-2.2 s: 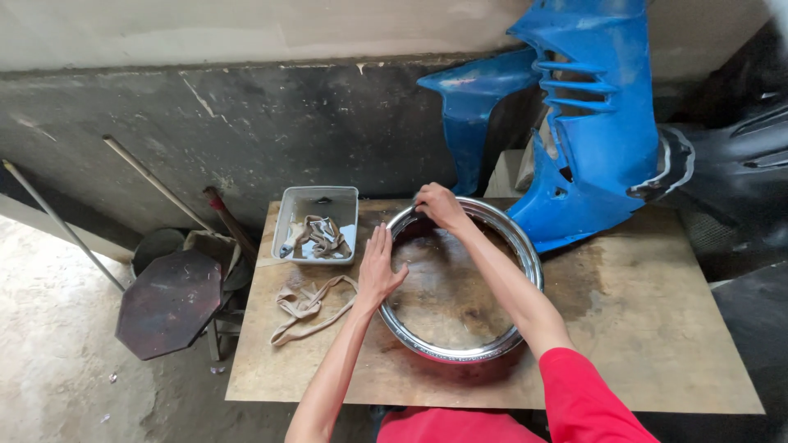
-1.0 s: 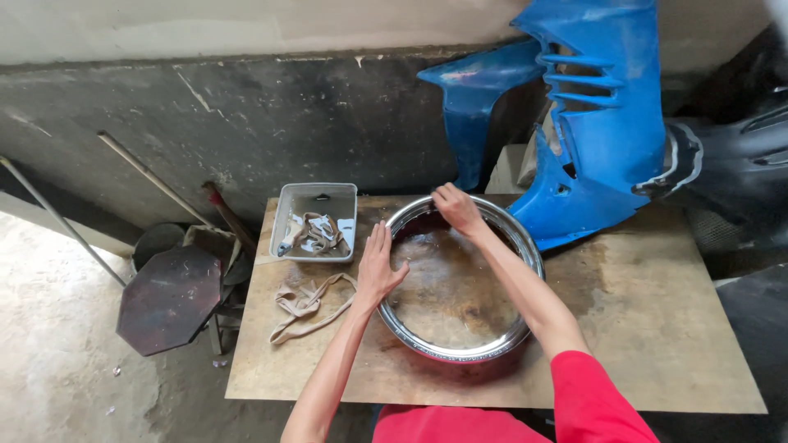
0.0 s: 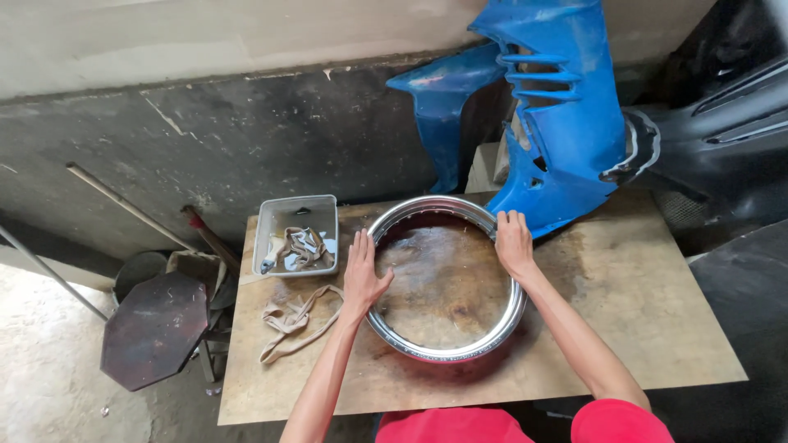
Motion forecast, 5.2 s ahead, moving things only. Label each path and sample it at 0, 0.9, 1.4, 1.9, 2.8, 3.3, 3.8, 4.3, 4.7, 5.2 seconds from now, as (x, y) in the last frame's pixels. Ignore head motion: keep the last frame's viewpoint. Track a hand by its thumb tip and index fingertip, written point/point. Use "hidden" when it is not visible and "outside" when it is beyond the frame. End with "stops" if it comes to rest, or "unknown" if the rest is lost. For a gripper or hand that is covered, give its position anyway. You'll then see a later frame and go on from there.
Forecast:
small dark sandpaper piece: (495, 228) (442, 201) (490, 228) (489, 226) (481, 223) (439, 208) (493, 234) (421, 206) (444, 207) (492, 228)
left hand: (390, 272)/(370, 236) (369, 266)/(376, 233) (389, 238)/(412, 213) (376, 245)/(379, 216) (380, 263)/(374, 235) (382, 265)/(373, 235) (379, 267)/(371, 235) (383, 270)/(371, 235) stops
right hand: (503, 233)/(503, 224) (444, 205)/(444, 195) (490, 230)/(494, 223) (489, 230)/(494, 222) (484, 225)/(484, 212) (440, 210)/(438, 200) (496, 235)/(498, 226) (420, 209)/(420, 204) (446, 207)/(447, 201) (497, 232)/(500, 224)

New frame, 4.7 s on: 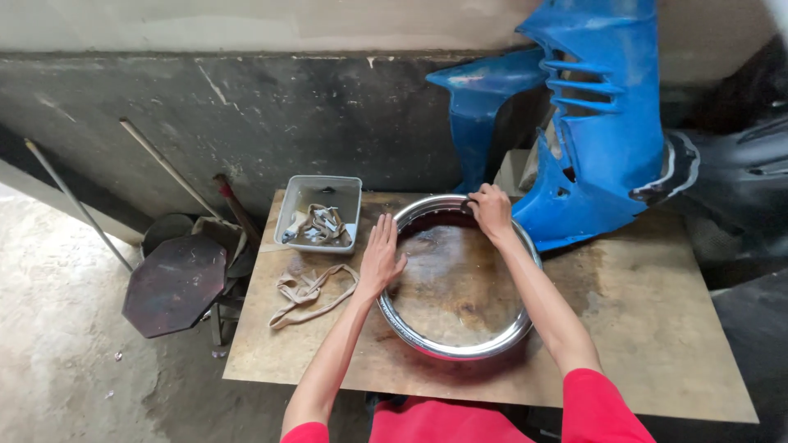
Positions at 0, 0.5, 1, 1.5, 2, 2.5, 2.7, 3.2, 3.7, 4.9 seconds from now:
small dark sandpaper piece: (467, 204) (512, 231) (459, 203) (506, 222) (500, 223) (470, 207) (500, 222) (500, 223) (459, 205) (480, 208)
left hand: (402, 258)/(392, 221) (404, 258)/(393, 221) (405, 256)/(394, 220) (405, 257)/(395, 220) (404, 258)/(393, 221) (404, 258)/(393, 221) (406, 260)/(395, 220) (405, 258)/(394, 220) (404, 257)/(394, 219) (389, 249)/(403, 225)
right hand: (469, 204)/(471, 198) (517, 235)/(521, 228) (463, 206)/(464, 198) (509, 228)/(506, 216) (503, 237)/(496, 222) (477, 225)/(464, 210) (500, 240)/(499, 223) (503, 234)/(495, 222) (460, 222)/(451, 205) (478, 228)/(478, 213)

